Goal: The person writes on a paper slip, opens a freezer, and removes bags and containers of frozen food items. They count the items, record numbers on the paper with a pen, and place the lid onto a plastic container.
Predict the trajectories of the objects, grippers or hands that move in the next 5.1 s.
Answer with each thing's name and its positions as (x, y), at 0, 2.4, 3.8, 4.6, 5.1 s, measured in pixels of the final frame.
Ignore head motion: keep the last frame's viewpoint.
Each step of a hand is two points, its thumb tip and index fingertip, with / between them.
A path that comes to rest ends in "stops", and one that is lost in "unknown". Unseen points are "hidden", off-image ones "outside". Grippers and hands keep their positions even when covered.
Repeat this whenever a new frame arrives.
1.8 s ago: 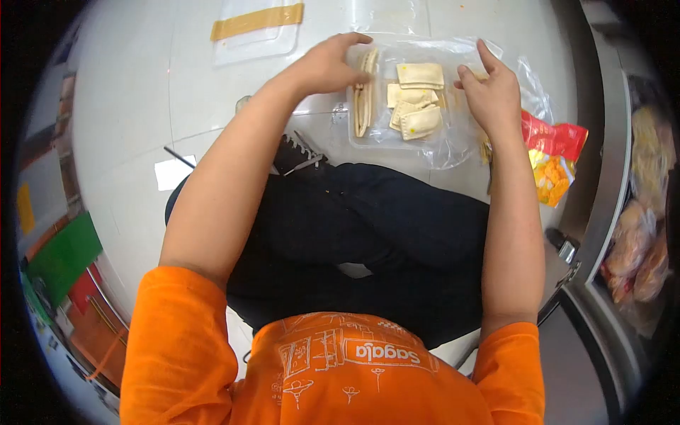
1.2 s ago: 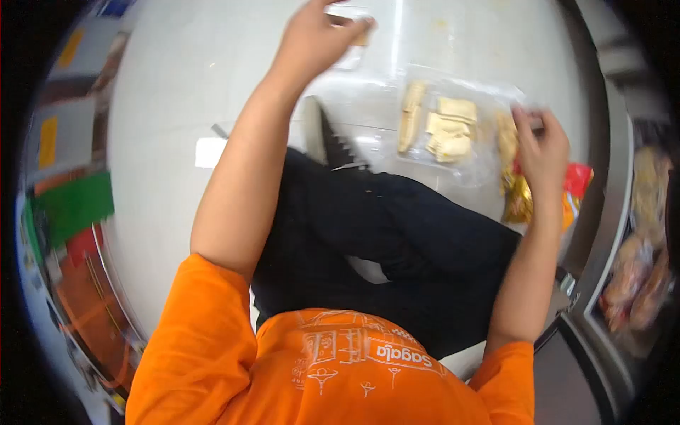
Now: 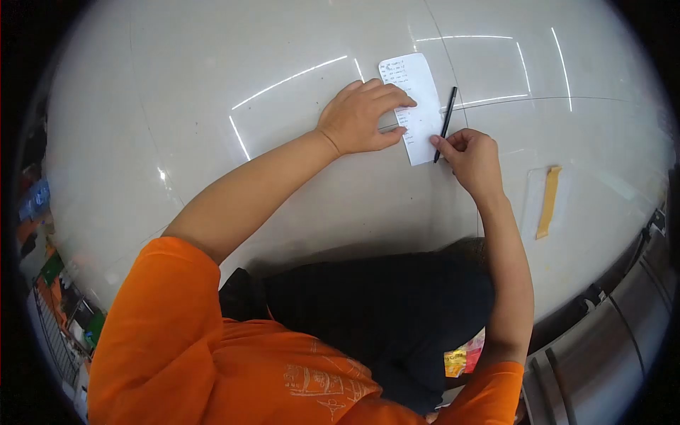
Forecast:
black pen: (446, 123) (458, 155) stops
clear plastic lid with yellow tape: (548, 202) (548, 202) (548, 202) (546, 205) (525, 219)
clear plastic liner bag with pale frozen pieces: (483, 307) (483, 307) (483, 307) (483, 307) (491, 327)
right hand: (438, 143)/(451, 152) (427, 148)/(441, 149) (516, 346)/(522, 344) (495, 360)/(496, 359) (462, 343)/(482, 330)

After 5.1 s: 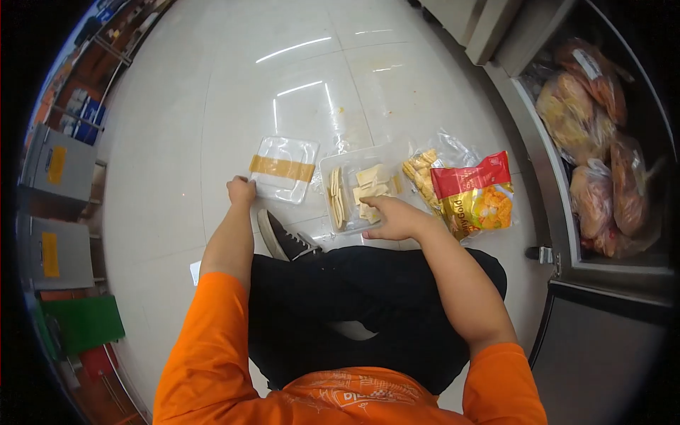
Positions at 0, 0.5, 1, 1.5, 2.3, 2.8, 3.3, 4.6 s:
clear plastic lid with yellow tape: (283, 169) (285, 167) (290, 165) (291, 176) (288, 148) (362, 173) (364, 193) (362, 189)
clear plastic liner bag with pale frozen pieces: (364, 190) (372, 193) (367, 197) (367, 189) (399, 222) (399, 222) hidden hidden
left hand: (251, 183)/(243, 180) (353, 158)/(348, 128) (282, 163)/(271, 159) (260, 193)/(254, 189) (225, 159)/(219, 147) (308, 183)/(310, 173) (329, 199)/(323, 201) (353, 187)/(329, 161)
right hand: (371, 234)/(365, 204) (390, 190)/(396, 172) (366, 220)/(364, 195) (369, 201)/(368, 174) (361, 182)/(369, 171) (398, 161)/(408, 146) (399, 178)/(401, 166) (382, 164)/(392, 140)

